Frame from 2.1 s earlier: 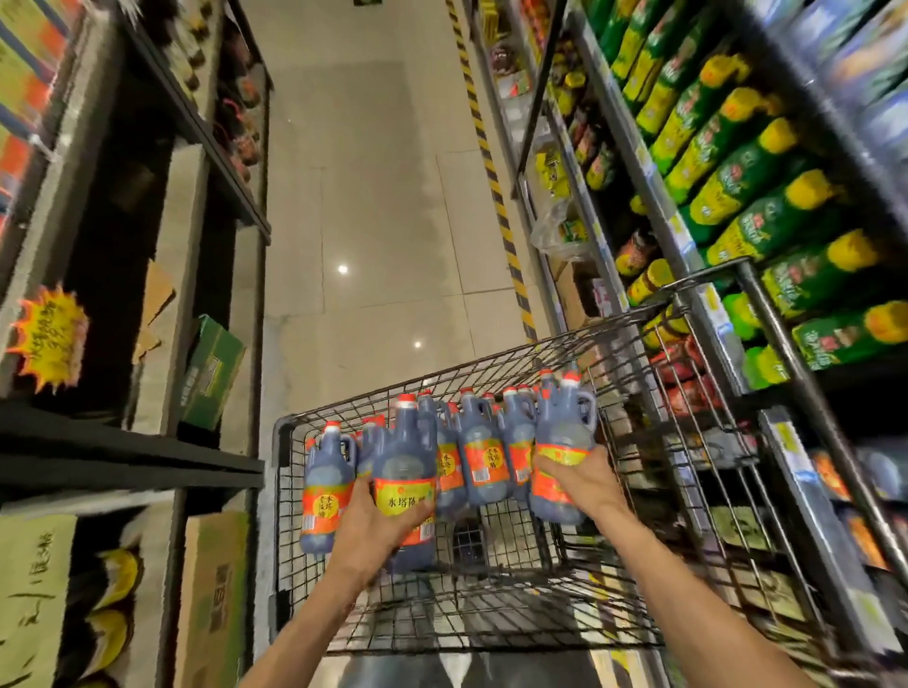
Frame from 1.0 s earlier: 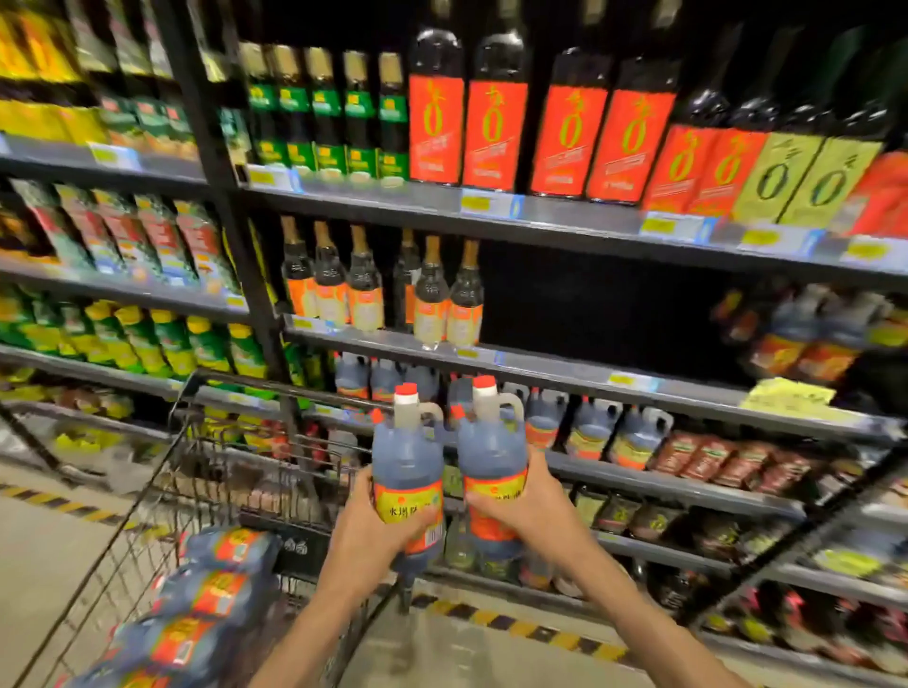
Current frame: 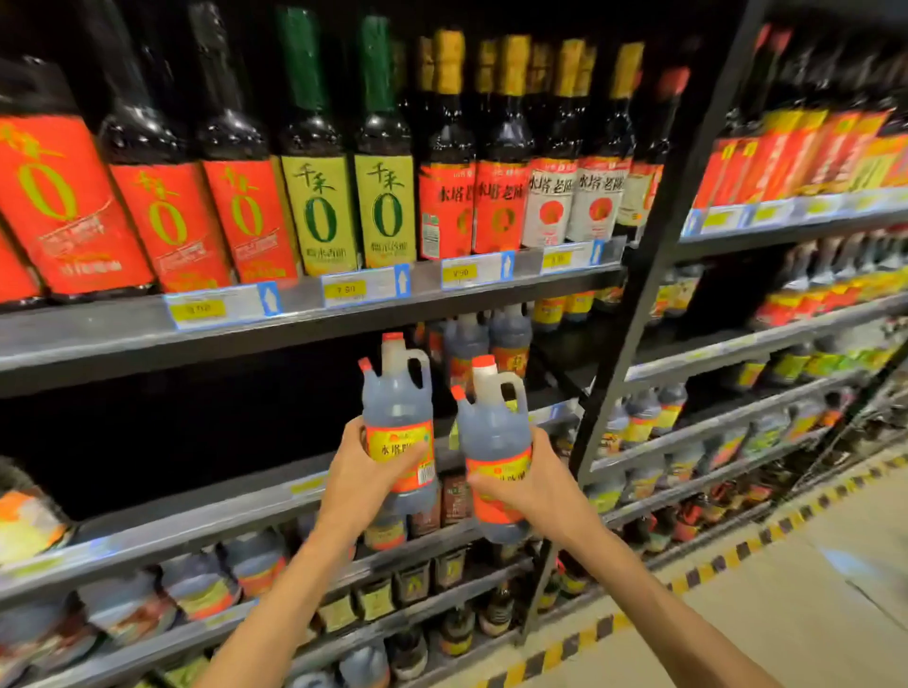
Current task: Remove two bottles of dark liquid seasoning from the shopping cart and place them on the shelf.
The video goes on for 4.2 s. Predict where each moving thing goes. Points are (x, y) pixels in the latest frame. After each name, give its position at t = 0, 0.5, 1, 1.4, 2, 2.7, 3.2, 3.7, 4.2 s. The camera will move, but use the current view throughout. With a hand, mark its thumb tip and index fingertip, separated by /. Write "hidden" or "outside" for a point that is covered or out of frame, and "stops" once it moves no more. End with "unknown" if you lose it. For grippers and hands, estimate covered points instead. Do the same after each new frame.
dark vinegar jug with red cap: (399, 430) (428, 375) (463, 375) (478, 369) (490, 367) stops
dark vinegar jug with red cap: (497, 451) (533, 387) (547, 350) (540, 353) (539, 357) (539, 356) (537, 357) (540, 363) (540, 363)
left hand: (426, 449)/(386, 421) (454, 380)/(411, 373) (492, 397)/(451, 383) (511, 393)/(459, 377) (521, 389)/(472, 375) (518, 392)/(468, 377) (515, 396)/(470, 380) (492, 412)/(442, 386) outside/(178, 658)
right hand: (472, 480)/(491, 437) (508, 405)/(533, 378) (527, 374)/(553, 343) (522, 376)/(545, 350) (521, 395)/(539, 358) (527, 394)/(546, 354) (525, 396)/(545, 357) (519, 421)/(546, 374) (323, 667)/(303, 561)

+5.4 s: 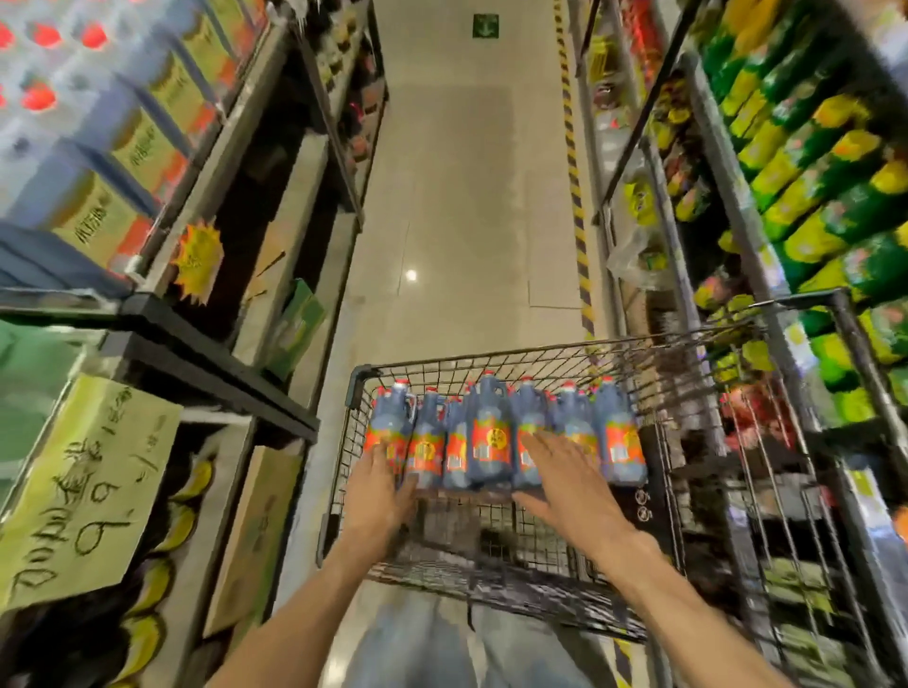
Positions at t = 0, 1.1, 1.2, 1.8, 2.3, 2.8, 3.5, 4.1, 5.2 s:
dark vinegar jug with red cap: (387, 430) (384, 435) (379, 440) (369, 454) (401, 435) (583, 500) outside hidden hidden
dark vinegar jug with red cap: (490, 431) (483, 419) (483, 419) (477, 427) (489, 441) (696, 577) outside hidden hidden
left hand: (418, 477)/(395, 457) (406, 440)/(380, 437) (401, 441)/(375, 442) (389, 460)/(361, 451) (423, 452)/(393, 425) (597, 547)/(568, 470) outside unknown
right hand: (510, 490)/(521, 428) (473, 426)/(501, 432) (465, 424)/(495, 441) (451, 427)/(505, 433) (462, 441)/(495, 443) (646, 574)/(704, 572) outside unknown

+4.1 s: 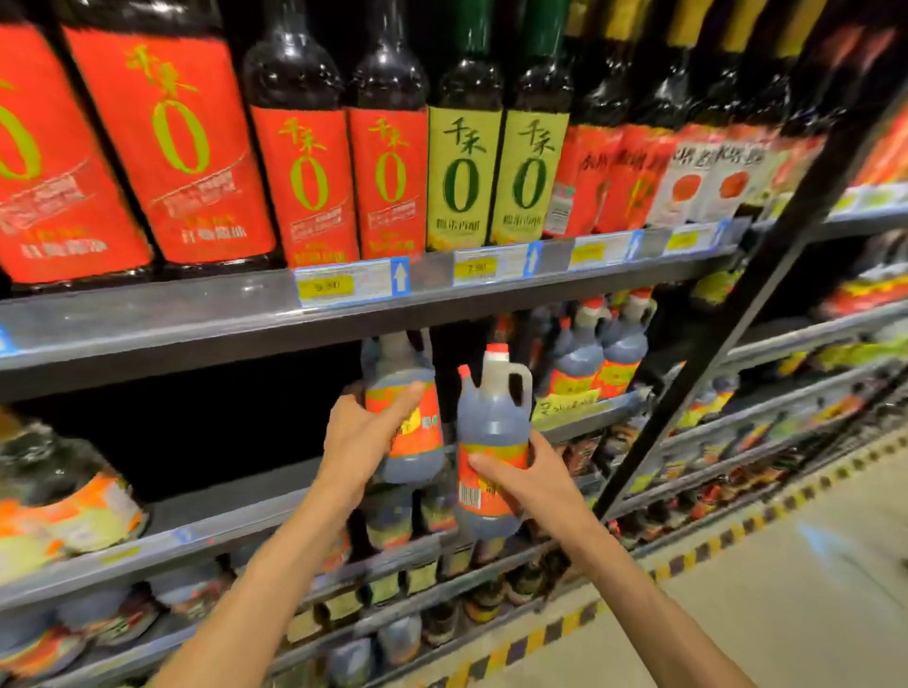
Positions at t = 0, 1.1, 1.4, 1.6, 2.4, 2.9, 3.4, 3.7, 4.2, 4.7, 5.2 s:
dark vinegar jug with red cap: (402, 404) (418, 366) (419, 347) (418, 334) (426, 315) (426, 315) (424, 315) (423, 316) (430, 338) (430, 338) hidden
dark vinegar jug with red cap: (492, 443) (474, 351) (466, 335) (464, 322) (471, 305) (470, 304) (469, 303) (469, 307) (466, 331) (466, 331) hidden
left hand: (421, 391)/(396, 408) (438, 411)/(385, 383) (433, 388)/(395, 370) (434, 375)/(399, 357) (438, 360)/(404, 334) (439, 359)/(403, 334) (435, 358)/(400, 330) (436, 360)/(397, 326) (413, 397)/(366, 351) outside unknown
right hand: (472, 458)/(494, 422) (460, 395)/(490, 363) (456, 376)/(489, 349) (454, 362)/(499, 332) (463, 341)/(504, 312) unknown

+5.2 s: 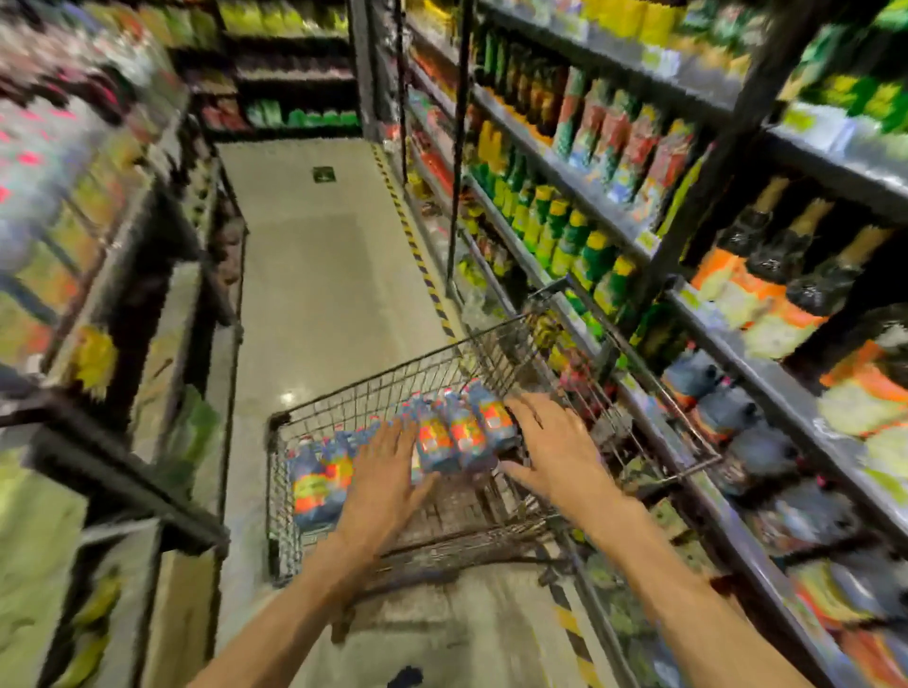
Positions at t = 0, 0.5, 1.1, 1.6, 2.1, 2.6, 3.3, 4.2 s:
dark vinegar jug with red cap: (433, 437) (433, 437) (425, 429) (412, 428) (387, 444) (374, 446) (464, 416) outside
dark vinegar jug with red cap: (465, 428) (465, 428) (465, 428) (460, 431) (459, 438) (457, 447) (533, 444) outside
left hand: (438, 470)/(413, 430) (400, 448)/(378, 425) (446, 426)/(410, 437) (432, 412)/(411, 425) (408, 429)/(383, 441) (394, 433)/(365, 442) (480, 436)/(459, 407) outside
right hand: (500, 472)/(514, 405) (438, 442)/(437, 388) (459, 437)/(455, 403) (456, 432)/(469, 411) (443, 430)/(481, 419) (431, 441)/(461, 446) (502, 436)/(546, 433) outside

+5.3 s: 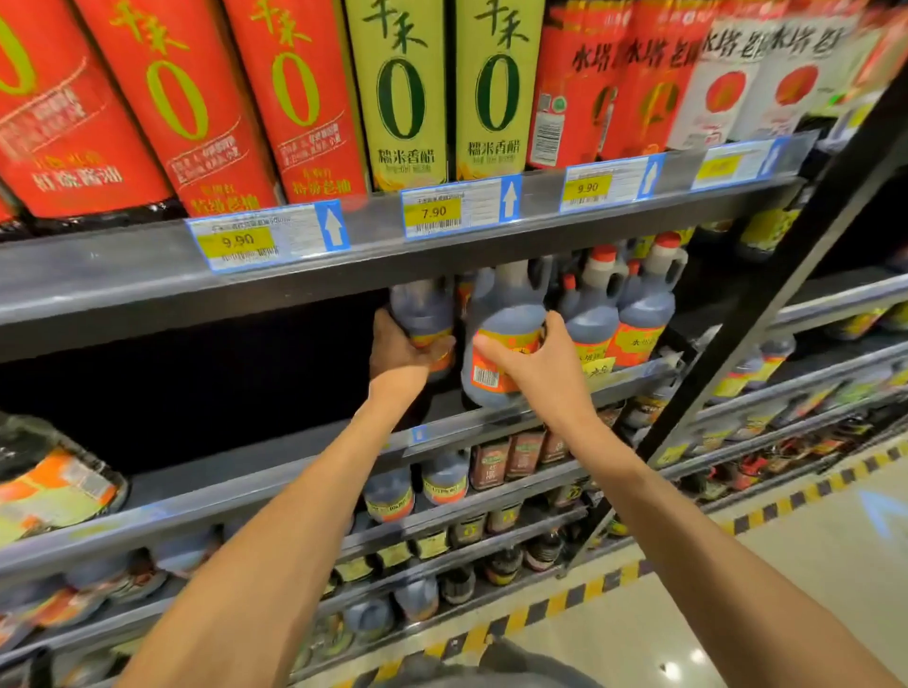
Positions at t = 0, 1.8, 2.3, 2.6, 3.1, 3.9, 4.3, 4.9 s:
dark vinegar jug with red cap: (504, 333) (501, 302) (501, 303) (501, 303) (501, 302) (492, 323) hidden hidden
left hand: (453, 340)/(404, 322) (460, 353)/(409, 317) (460, 353)/(410, 314) (457, 353)/(410, 315) (460, 353)/(408, 313) (277, 517)/(213, 481) outside outside
right hand: (479, 340)/(519, 323) (484, 332)/(535, 292) (491, 332)/(532, 297) (485, 334)/(535, 294) (481, 333)/(533, 293) (317, 494)/(308, 419) outside outside

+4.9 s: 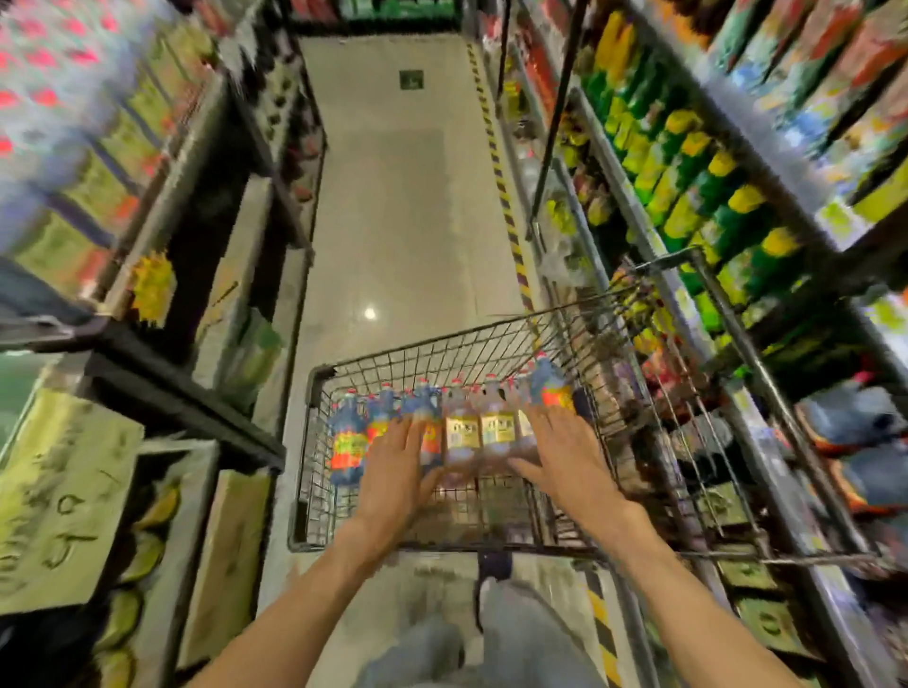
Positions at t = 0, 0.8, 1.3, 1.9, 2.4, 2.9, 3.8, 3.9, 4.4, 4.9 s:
dark vinegar jug with red cap: (380, 426) (380, 426) (382, 438) (382, 462) (387, 460) (410, 431) (660, 406) (734, 448) outside outside
dark vinegar jug with red cap: (553, 392) (553, 392) (553, 392) (552, 400) (551, 399) (519, 401) (782, 493) (890, 571) outside hidden
left hand: (445, 468)/(428, 427) (408, 425)/(363, 428) (404, 439)/(362, 439) (395, 453)/(378, 463) (403, 445)/(380, 462) (430, 423)/(396, 427) (667, 466)/(656, 384) (740, 527)/(729, 430) outside unknown
right hand: (508, 463)/(521, 404) (503, 442)/(501, 409) (535, 424)/(545, 406) (547, 401)/(573, 413) (528, 403)/(564, 410) (502, 414)/(514, 414) (722, 499)/(785, 500) (817, 570)/(899, 581) outside unknown

